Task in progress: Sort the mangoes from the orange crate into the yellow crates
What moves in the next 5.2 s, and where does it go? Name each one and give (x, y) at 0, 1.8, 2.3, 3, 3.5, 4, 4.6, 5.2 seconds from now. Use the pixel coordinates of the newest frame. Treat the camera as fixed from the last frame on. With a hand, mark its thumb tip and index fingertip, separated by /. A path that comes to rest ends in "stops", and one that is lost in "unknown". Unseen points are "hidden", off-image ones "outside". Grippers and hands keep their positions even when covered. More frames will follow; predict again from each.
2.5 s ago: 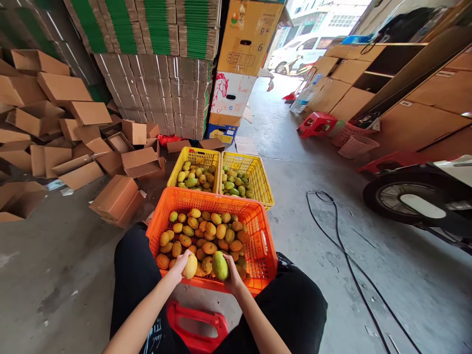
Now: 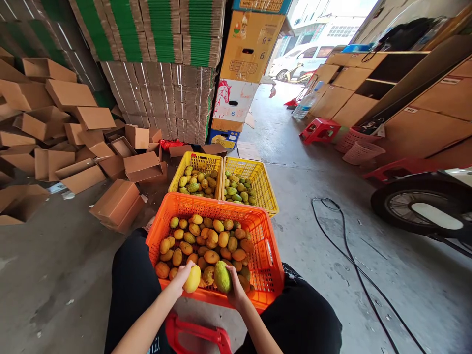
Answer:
yellow mango: (192, 278) (191, 273) (194, 269) (184, 270) (180, 266) (180, 270) (177, 266) (183, 270)
left hand: (196, 259)/(195, 268) (196, 259)/(194, 266) (193, 255)/(195, 259) (190, 261)/(187, 264) (179, 256)/(183, 258) (185, 259)/(181, 260) (174, 254)/(182, 256) (183, 256)/(186, 258)

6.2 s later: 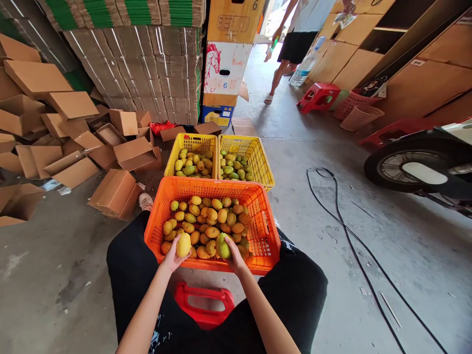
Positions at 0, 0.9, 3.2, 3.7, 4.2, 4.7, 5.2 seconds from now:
yellow mango: (184, 245) (184, 246) (192, 249) (190, 245) (190, 249) (188, 246) (191, 255)
green mango: (223, 247) (226, 245) (224, 248) (215, 246) (215, 247) (217, 244) (227, 261)
left hand: (180, 235)/(185, 237) (182, 237)/(185, 236) (198, 242)/(192, 241) (187, 232)/(188, 235) (194, 243)/(188, 239) (191, 237)/(187, 236) (188, 246)/(189, 243)
right hand: (224, 237)/(223, 236) (230, 235)/(223, 235) (229, 237)/(220, 237) (221, 233)/(216, 236) (217, 237)/(215, 238) (222, 232)/(216, 234) (232, 249)/(226, 249)

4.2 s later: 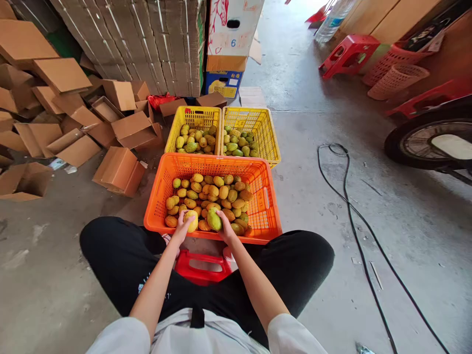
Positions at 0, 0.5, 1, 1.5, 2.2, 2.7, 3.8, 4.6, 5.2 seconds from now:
green mango: (215, 219) (216, 217) (225, 231) (218, 231) stops
left hand: (195, 216)/(190, 213) (191, 210)/(189, 210) (189, 218)/(189, 216) (185, 224)/(187, 219) unknown
right hand: (216, 211)/(215, 212) (221, 206)/(216, 208) (230, 221)/(225, 221) (223, 223)/(216, 221) (226, 219)/(219, 219) (222, 220)/(217, 218) (218, 220)/(213, 220) (215, 221)/(213, 220) (223, 221)/(215, 221)

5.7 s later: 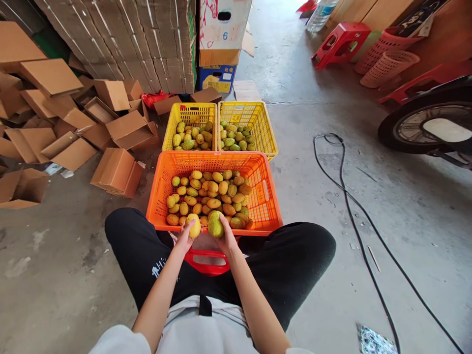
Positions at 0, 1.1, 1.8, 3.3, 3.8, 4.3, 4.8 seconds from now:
left hand: (196, 219)/(194, 218) (193, 217)/(195, 216) (187, 214)/(196, 213) (194, 218)/(195, 217) (188, 216)/(194, 216) (192, 217)/(195, 217) (186, 214)/(194, 214)

